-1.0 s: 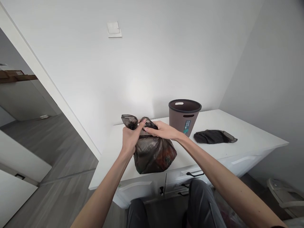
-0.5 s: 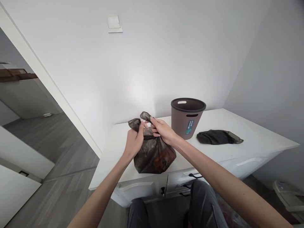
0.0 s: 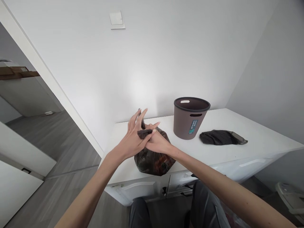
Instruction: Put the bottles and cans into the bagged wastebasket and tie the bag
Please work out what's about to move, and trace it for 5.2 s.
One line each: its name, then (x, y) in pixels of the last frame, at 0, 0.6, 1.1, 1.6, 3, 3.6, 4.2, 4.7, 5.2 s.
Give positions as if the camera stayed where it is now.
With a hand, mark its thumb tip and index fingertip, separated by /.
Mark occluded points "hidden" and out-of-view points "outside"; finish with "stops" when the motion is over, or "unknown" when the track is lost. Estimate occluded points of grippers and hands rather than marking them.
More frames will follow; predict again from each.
black trash bag of bottles and cans: (154, 158) (152, 156) (154, 161) (155, 162) (155, 157) (165, 168) (226, 114) (211, 120) (209, 120)
left hand: (153, 133)/(161, 125) (145, 140)/(137, 119) (145, 138)/(146, 143) (144, 141)/(146, 145) (148, 127)/(148, 128) (140, 135)/(143, 132) (153, 145)/(153, 147) stops
right hand: (141, 140)/(137, 138) (141, 124)/(137, 128) (144, 130)/(153, 144) (162, 142)/(153, 138) (171, 170)/(161, 162) (177, 151)/(179, 154) (233, 107)/(233, 104) (211, 113)/(212, 109) (207, 109)/(201, 102)

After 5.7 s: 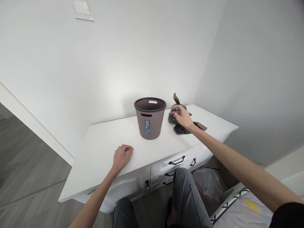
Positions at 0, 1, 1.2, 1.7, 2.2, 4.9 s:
empty black trash bag: (186, 129) (171, 151) (160, 173) (161, 171) (157, 182) hidden
left hand: (132, 148)/(132, 150) (136, 155)/(137, 158) (146, 168)/(145, 156) (144, 169)/(143, 174) (121, 170)/(121, 159) unknown
right hand: (174, 115)/(170, 109) (169, 164)/(164, 160) (168, 176)/(167, 164) (176, 170)/(171, 161) (175, 169)/(175, 177) unknown

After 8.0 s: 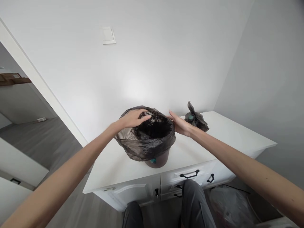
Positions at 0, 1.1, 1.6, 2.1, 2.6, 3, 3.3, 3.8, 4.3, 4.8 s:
mauve plastic wastebasket: (156, 154) (156, 154) (156, 154) (156, 154) (149, 155) (153, 153) (155, 149) (190, 149) (221, 135) (219, 133)
empty black trash bag: (147, 134) (152, 139) (147, 142) (149, 143) (143, 142) (147, 142) (149, 144) (186, 145) (218, 128) (216, 127)
left hand: (150, 117)/(150, 114) (146, 164)/(136, 141) (128, 159)/(126, 152) (130, 163)/(129, 157) (123, 161)/(119, 153) (147, 170)/(149, 163) (139, 183)/(148, 176) (128, 169)/(127, 162) (129, 170)/(129, 162) (130, 170)/(131, 161)

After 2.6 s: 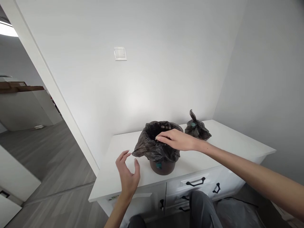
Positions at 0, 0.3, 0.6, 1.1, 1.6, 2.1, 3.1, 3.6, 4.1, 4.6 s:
black trash bag of bottles and cans: (197, 129) (197, 129) (197, 129) (197, 129) (197, 129) (197, 129) (197, 129) (197, 129) (192, 125) (188, 127)
mauve plastic wastebasket: (162, 154) (164, 153) (165, 151) (199, 148) (225, 139) (223, 138) (225, 135) stops
empty black trash bag: (156, 142) (158, 143) (159, 145) (196, 144) (222, 133) (220, 132) (224, 131) stops
left hand: (135, 161)/(132, 153) (160, 168)/(162, 161) (149, 186)/(157, 179) (136, 173)/(135, 166) (137, 174)/(137, 166) (138, 174)/(138, 165) (138, 168)/(137, 158) (146, 157)/(142, 150) (147, 154)/(143, 147) (148, 154)/(143, 147)
right hand: (157, 138)/(158, 144) (157, 144)/(167, 151) (158, 151)/(164, 148) (207, 147)/(217, 148) (226, 131)/(230, 128) (220, 132)/(221, 124) (179, 154)/(179, 145) (185, 141)/(186, 132) (189, 136)/(192, 129) (186, 137)/(186, 134)

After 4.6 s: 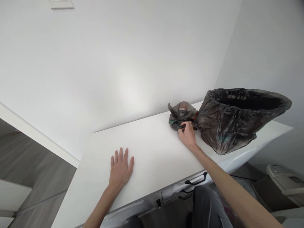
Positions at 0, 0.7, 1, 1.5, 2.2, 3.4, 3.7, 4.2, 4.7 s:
black trash bag of bottles and cans: (183, 116) (148, 142) (153, 145) (159, 144) (156, 148) (163, 166) (160, 167) (157, 166) (154, 161)
left hand: (132, 159)/(127, 150) (125, 160)/(119, 150) (141, 148)/(152, 139) (153, 140)/(152, 143) (143, 134)/(141, 126) (158, 167)/(161, 162) (151, 181)/(148, 177) (160, 197)/(169, 190) (137, 178)/(137, 172)
right hand: (181, 129)/(181, 125) (168, 160)/(160, 152) (163, 162)/(158, 152) (169, 159)/(168, 160) (170, 160)/(170, 149) (170, 204)/(161, 186) (179, 182)/(163, 181) (176, 174)/(164, 153) (181, 155)/(177, 138)

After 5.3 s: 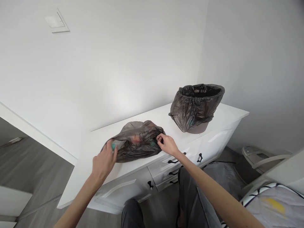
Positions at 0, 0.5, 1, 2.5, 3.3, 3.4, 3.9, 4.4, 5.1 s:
clear water bottle with teal cap: (122, 139) (101, 140) (77, 141) stops
orange drink can: (136, 139) (136, 139) (136, 139) hidden (77, 173) (79, 171) (86, 161) (88, 157) (90, 152)

